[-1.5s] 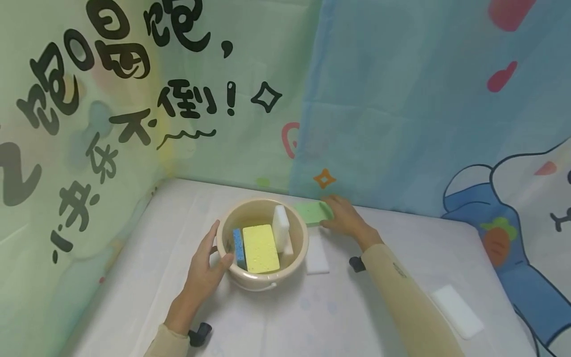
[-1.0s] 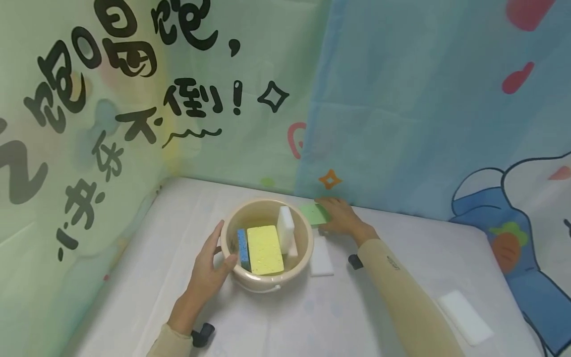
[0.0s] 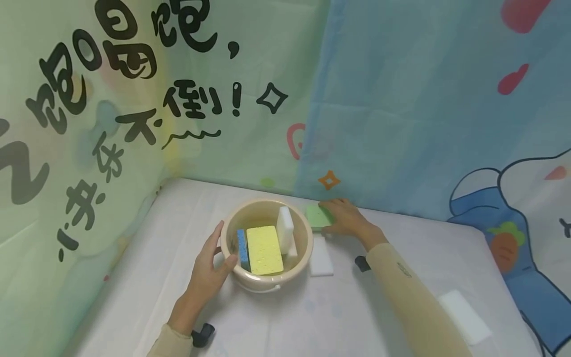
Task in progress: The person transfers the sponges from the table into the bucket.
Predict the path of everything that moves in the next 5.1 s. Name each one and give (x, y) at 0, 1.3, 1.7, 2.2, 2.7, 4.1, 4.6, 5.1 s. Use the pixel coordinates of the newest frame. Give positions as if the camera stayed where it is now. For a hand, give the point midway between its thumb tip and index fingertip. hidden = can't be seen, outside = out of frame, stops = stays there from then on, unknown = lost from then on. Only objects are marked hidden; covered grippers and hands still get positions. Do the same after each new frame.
green sponge: (320, 217) (324, 202) (298, 204) (274, 211) (252, 217) (247, 223) (254, 224) (257, 229)
right hand: (337, 214) (340, 202) (315, 203) (295, 209) (274, 212) (268, 220) (274, 219) (282, 213)

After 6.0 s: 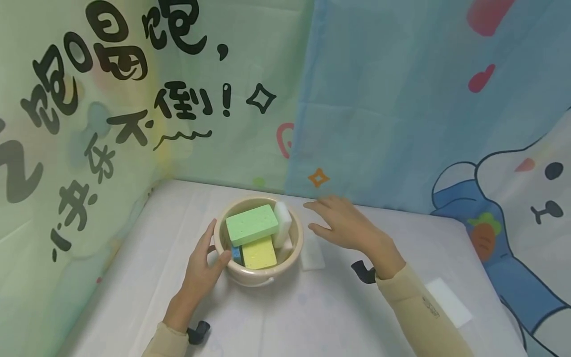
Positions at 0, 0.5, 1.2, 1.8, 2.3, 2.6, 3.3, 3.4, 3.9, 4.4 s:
white sponge: (312, 252) (312, 252) (313, 248) (312, 249) (315, 248) (318, 248) (329, 247) (332, 247) (337, 246) (337, 239)
right hand: (325, 214) (332, 231) (327, 247) (324, 252) (331, 251) (335, 248) (346, 245) (349, 244) (354, 243) (355, 236)

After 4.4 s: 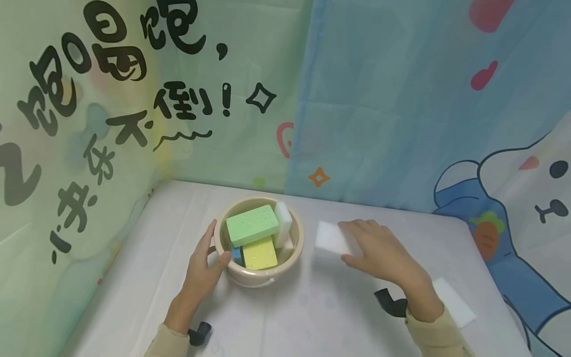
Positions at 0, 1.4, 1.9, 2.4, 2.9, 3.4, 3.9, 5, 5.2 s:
white sponge: (338, 240) (265, 247) stops
right hand: (357, 236) (289, 241) (286, 244) (294, 241) (295, 244) (319, 240) (372, 245) (436, 272) (442, 278)

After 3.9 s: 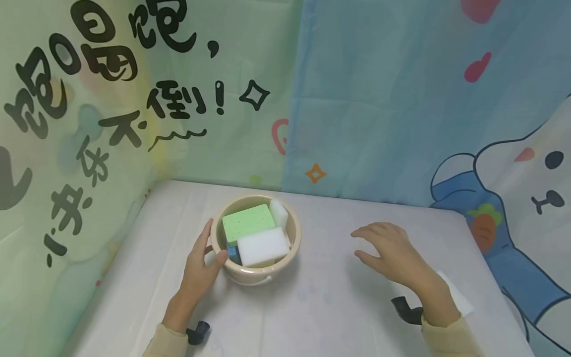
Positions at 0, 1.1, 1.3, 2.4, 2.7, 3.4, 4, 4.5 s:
white sponge: (454, 295) (454, 295) (454, 295) (443, 291) (432, 282) (388, 251) (342, 231) (283, 228)
right hand: (368, 240) (433, 266) (439, 272) (444, 276) (436, 269) (395, 242) (355, 224) (301, 225)

